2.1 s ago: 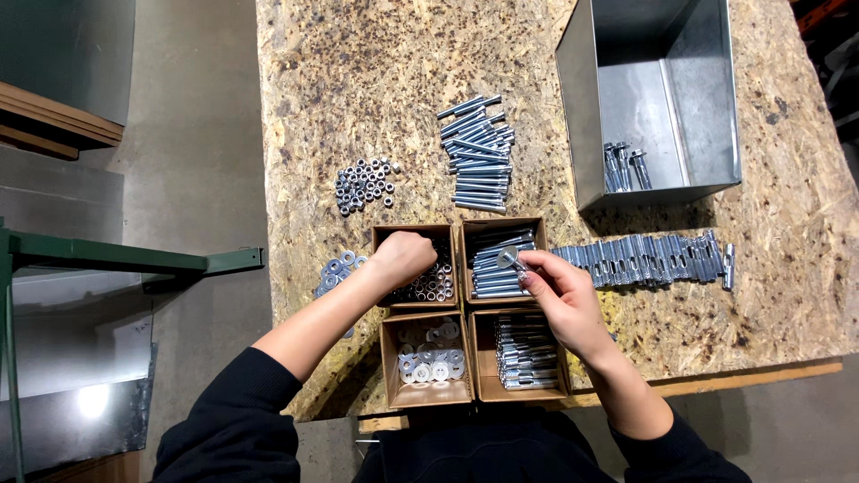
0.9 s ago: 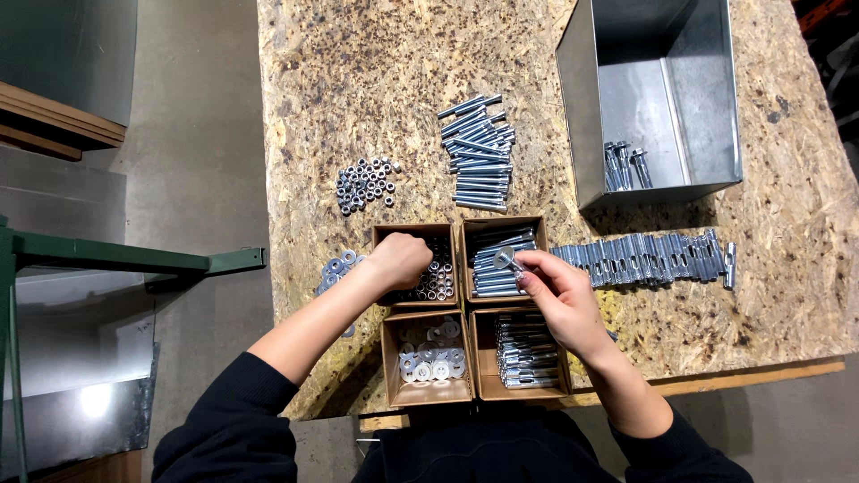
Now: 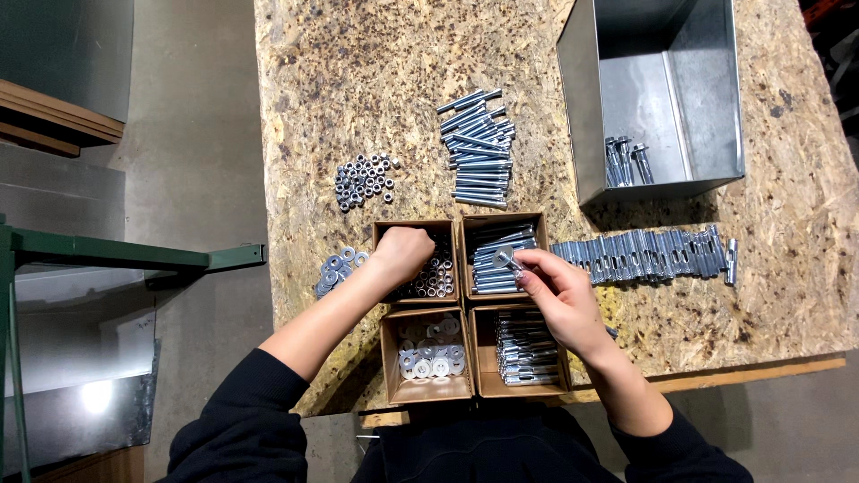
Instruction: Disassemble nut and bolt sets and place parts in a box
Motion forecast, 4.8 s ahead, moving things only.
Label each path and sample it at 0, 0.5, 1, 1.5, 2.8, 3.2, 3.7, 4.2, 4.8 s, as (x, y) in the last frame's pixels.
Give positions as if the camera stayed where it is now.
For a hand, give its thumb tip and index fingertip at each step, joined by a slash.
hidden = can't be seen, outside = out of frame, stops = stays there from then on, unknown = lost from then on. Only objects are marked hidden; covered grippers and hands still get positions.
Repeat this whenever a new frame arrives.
steel anchor bolt: (515, 264) (515, 267) (517, 268) (517, 266) (510, 269) (509, 271) (514, 280) (468, 338) (531, 319)
flat steel washer: (503, 256) (501, 259) (505, 259) (505, 260) (499, 261) (497, 263) (503, 272) (457, 334) hidden
left hand: (417, 257)/(416, 257) (419, 249)/(420, 255) (419, 250)/(419, 257) (419, 250)/(420, 256) (431, 259)/(421, 257) (428, 258)/(429, 255) (427, 252)/(431, 251) (456, 355)/(463, 321) (440, 354)/(445, 343)
right hand: (520, 271)/(510, 261) (518, 274)/(508, 265) (522, 274)/(511, 267) (522, 274)/(511, 265) (518, 276)/(507, 266) (517, 277)/(505, 269) (523, 287)/(511, 276) (481, 340)/(465, 331) (544, 328)/(529, 312)

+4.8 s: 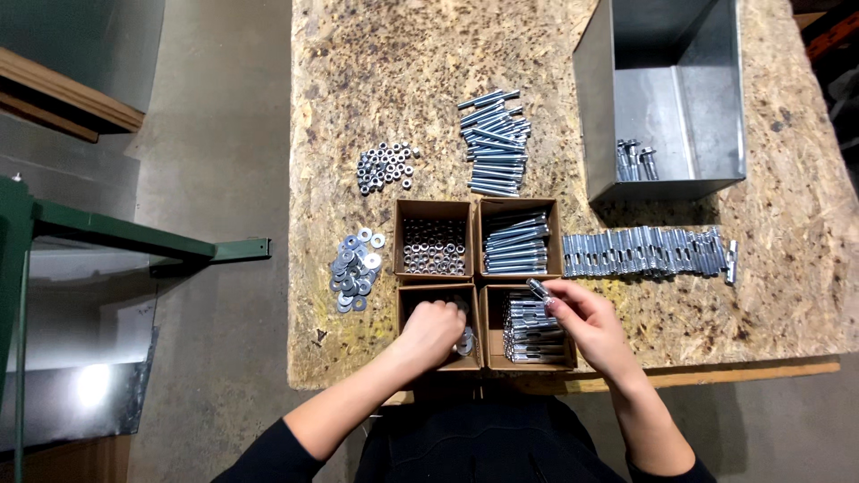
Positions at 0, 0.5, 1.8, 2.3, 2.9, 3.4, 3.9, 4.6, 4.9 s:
steel anchor bolt: (541, 293) (519, 320) (594, 278) (537, 248) hidden hidden hidden hidden hidden
steel anchor bolt: hidden hidden hidden hidden hidden hidden hidden (708, 134) (736, 181)
flat steel washer: hidden hidden hidden hidden hidden hidden hidden (718, 122) (737, 175)
left hand: (447, 335)/(452, 324) (502, 344)/(517, 311) (536, 339)/(532, 330) (450, 269)/(448, 273) (442, 289)/(437, 294) (497, 283)/(493, 287) (512, 253)/(504, 229) (531, 216)/(531, 213) (578, 231)/(577, 210)
right hand: (552, 301)/(538, 286) (521, 327)/(509, 308) (603, 293)/(593, 275) (542, 262)/(536, 246) (560, 231)/(536, 245) (560, 230)/(556, 245) (665, 158)/(672, 156) (703, 132)/(700, 137) (732, 189)/(722, 178)

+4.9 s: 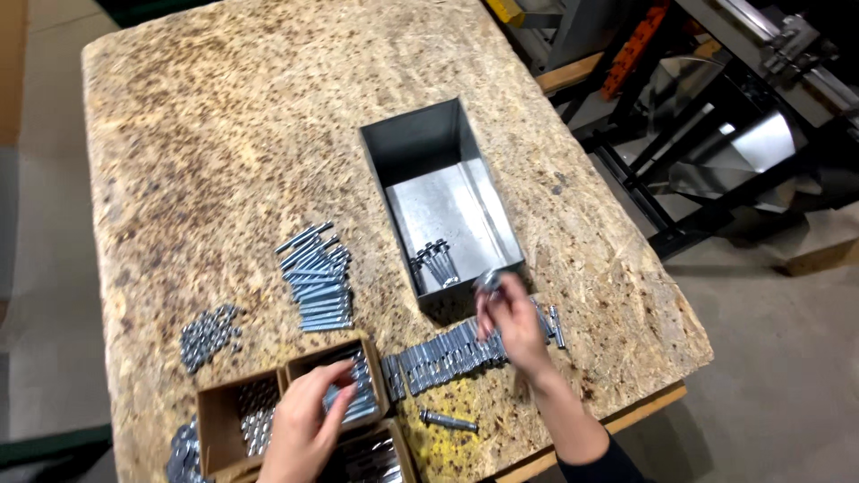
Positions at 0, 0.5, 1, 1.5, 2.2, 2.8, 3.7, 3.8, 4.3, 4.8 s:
steel anchor bolt: (490, 287) (376, 469) outside outside outside (240, 460) (294, 388) (295, 386) (301, 407) outside
flat steel washer: (489, 282) (370, 466) outside outside outside (234, 460) (284, 383) (286, 381) (290, 404) outside
left hand: (352, 392)/(351, 367) (361, 479)/(364, 463) outside outside outside (218, 463)/(229, 450) (274, 414)/(278, 413) (275, 412)/(279, 413) (175, 430)/(181, 429) (268, 403)/(276, 407)
right hand: (489, 295)/(478, 288) (388, 470)/(373, 462) outside outside outside (254, 460)/(233, 454) (298, 391)/(286, 382) (300, 392)/(288, 381) (308, 414)/(295, 403) outside/(289, 478)

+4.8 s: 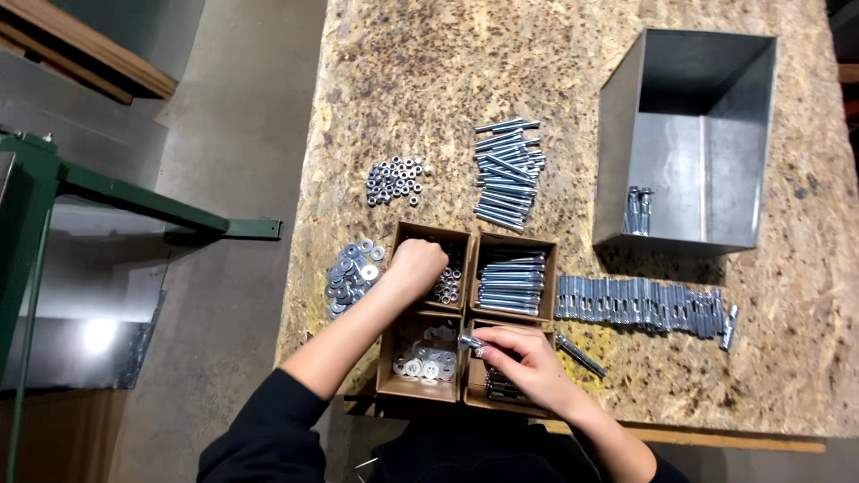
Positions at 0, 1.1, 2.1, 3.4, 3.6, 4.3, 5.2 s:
steel anchor bolt: (474, 343) (495, 345) (512, 361) (612, 348) (560, 297) hidden hidden
flat steel washer: (466, 342) (486, 339) hidden hidden hidden hidden hidden
left hand: (429, 264)/(431, 272) (467, 294)/(478, 286) (426, 336)/(431, 333) (499, 351)/(508, 348) (452, 340)/(462, 332) (440, 307)/(444, 296) (522, 262)/(523, 257)
right hand: (482, 351)/(471, 333) (504, 353)/(492, 337) (518, 372)/(508, 356) (617, 364)/(609, 339) (570, 307)/(561, 292) (543, 284)/(525, 295) (654, 214)/(656, 214)

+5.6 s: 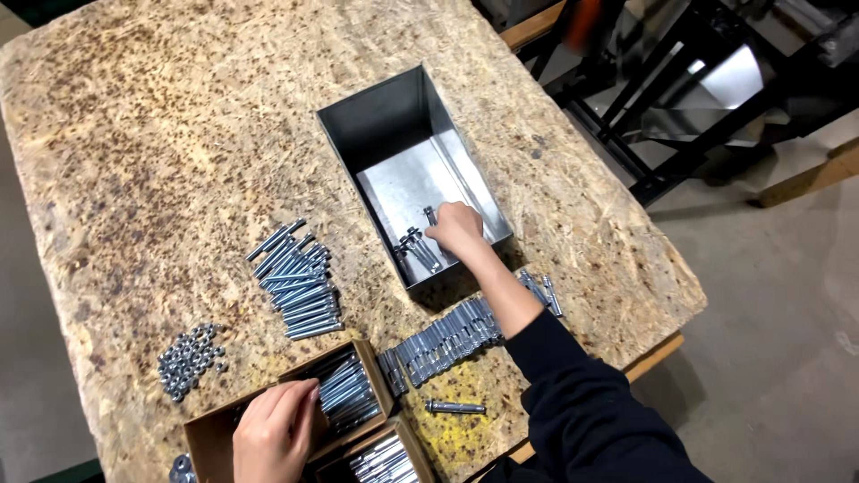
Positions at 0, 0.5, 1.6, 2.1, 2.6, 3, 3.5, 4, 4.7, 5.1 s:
steel anchor bolt: (432, 219) (499, 252) outside outside outside (243, 446) (272, 419) (304, 407) (297, 479) outside
flat steel washer: (429, 213) (497, 239) hidden outside outside (235, 448) (262, 420) (293, 405) outside hidden
left hand: (313, 393)/(317, 384) (303, 440)/(303, 427) outside outside outside (218, 467)/(220, 446) (233, 439)/(234, 441) (271, 444)/(275, 441) outside/(230, 480) outside
right hand: (430, 233)/(446, 235) (499, 265)/(489, 261) outside outside (289, 479)/(269, 474) (263, 443)/(244, 434) (280, 422)/(260, 415) (311, 409)/(296, 400) (305, 482)/(289, 470) outside

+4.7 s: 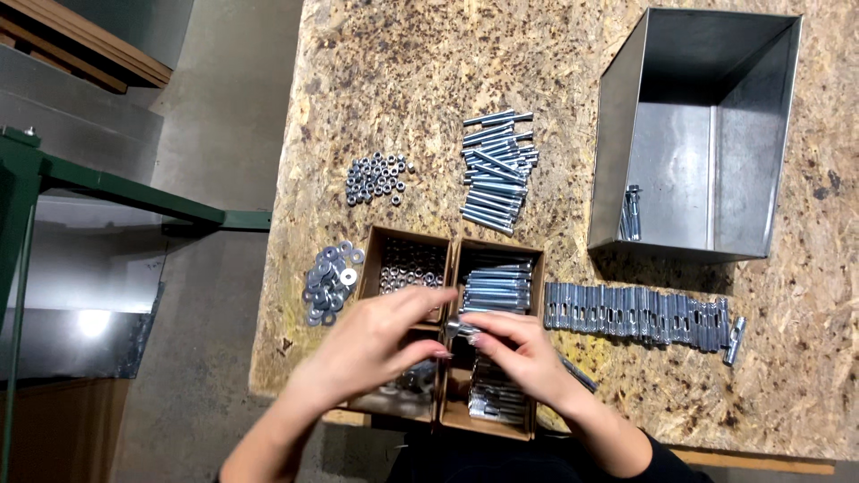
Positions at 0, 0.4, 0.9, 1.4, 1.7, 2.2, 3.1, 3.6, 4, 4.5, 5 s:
steel anchor bolt: (466, 330) (458, 352) (504, 381) (500, 411) (611, 364) (583, 353) hidden hidden hidden hidden hidden
slotted steel sleeve: hidden hidden hidden (494, 410) (480, 377) (487, 370) hidden hidden hidden hidden hidden
left hand: (448, 351)/(456, 294) (410, 362)/(417, 332) (404, 348)/(411, 343) (484, 425)/(483, 419) (466, 385)/(464, 376) (484, 380)/(481, 372) (378, 357)/(379, 356) (425, 333)/(427, 334) (518, 272)/(514, 268) (564, 248)/(561, 241) (547, 255)/(542, 253)
right hand: (474, 337)/(460, 319) (469, 361)/(454, 342) (512, 388)/(498, 365) (501, 423)/(492, 398) (610, 373)/(601, 352) (592, 372)/(581, 353) (520, 296)/(513, 316) (558, 270)/(555, 268) (647, 210)/(649, 210) (636, 218)/(648, 220) (725, 196)/(723, 194)

